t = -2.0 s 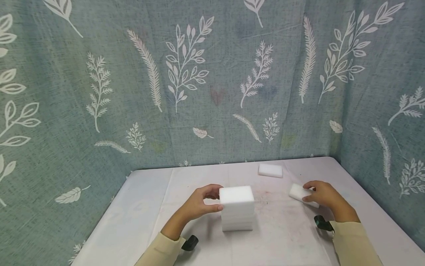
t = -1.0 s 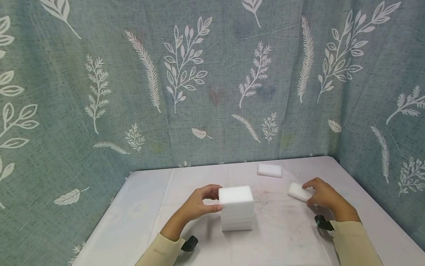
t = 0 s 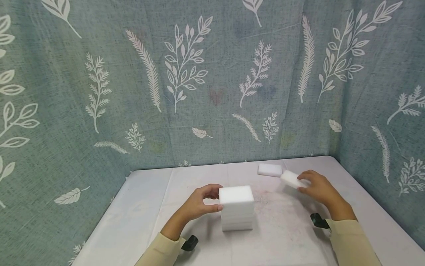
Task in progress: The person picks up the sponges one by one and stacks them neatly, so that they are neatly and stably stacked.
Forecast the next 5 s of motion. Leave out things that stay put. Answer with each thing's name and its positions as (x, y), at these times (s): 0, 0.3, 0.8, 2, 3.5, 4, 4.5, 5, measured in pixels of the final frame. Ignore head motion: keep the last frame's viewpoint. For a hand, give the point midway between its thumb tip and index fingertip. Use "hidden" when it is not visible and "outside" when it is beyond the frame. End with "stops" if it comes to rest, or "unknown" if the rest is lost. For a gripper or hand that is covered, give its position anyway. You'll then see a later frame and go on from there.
white rectangular sponge: (293, 180) (291, 178) (285, 178) (277, 176) (262, 176) (241, 181) (240, 184) (236, 189)
right hand: (289, 183) (287, 181) (281, 180) (273, 178) (259, 179) (239, 184) (237, 187) (233, 190)

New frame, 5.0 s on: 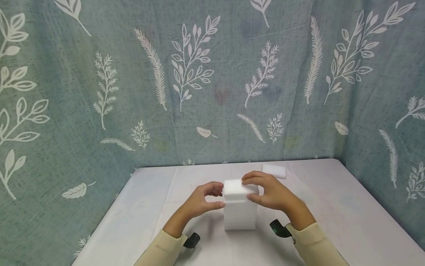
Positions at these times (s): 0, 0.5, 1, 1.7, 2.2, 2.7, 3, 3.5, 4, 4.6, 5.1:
right hand: (237, 190) (236, 191) (235, 192) (235, 193) (234, 192) (234, 192) (235, 192) (237, 190) (245, 177) (253, 177) (260, 175)

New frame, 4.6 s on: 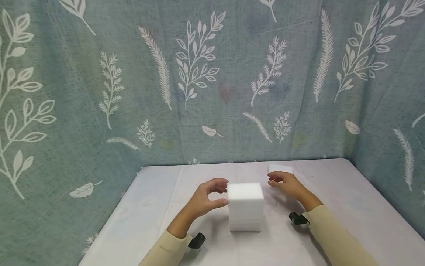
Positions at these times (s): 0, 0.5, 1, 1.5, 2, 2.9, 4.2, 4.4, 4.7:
white rectangular sponge: (280, 169) (275, 170) (278, 171) (278, 172) (277, 172) (274, 174) (264, 170) stops
right hand: (259, 178) (266, 175) (274, 171) (276, 173) (274, 173) (270, 175) (261, 172) stops

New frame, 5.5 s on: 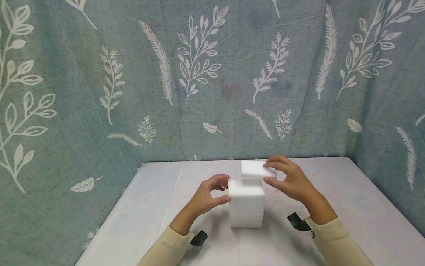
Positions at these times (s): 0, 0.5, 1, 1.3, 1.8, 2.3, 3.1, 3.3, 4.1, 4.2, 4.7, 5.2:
white rectangular sponge: (257, 170) (251, 176) (247, 181) (246, 182) stops
left hand: (222, 187) (223, 188) (223, 187) (223, 188) (223, 188) (223, 188) (223, 187) (223, 187) (211, 187) (206, 190) (183, 205) (170, 208)
right hand: (256, 174) (250, 179) (246, 183) (245, 185) (245, 186) (245, 187) (243, 186) (244, 186) (254, 185) (262, 186) (281, 193) (286, 191)

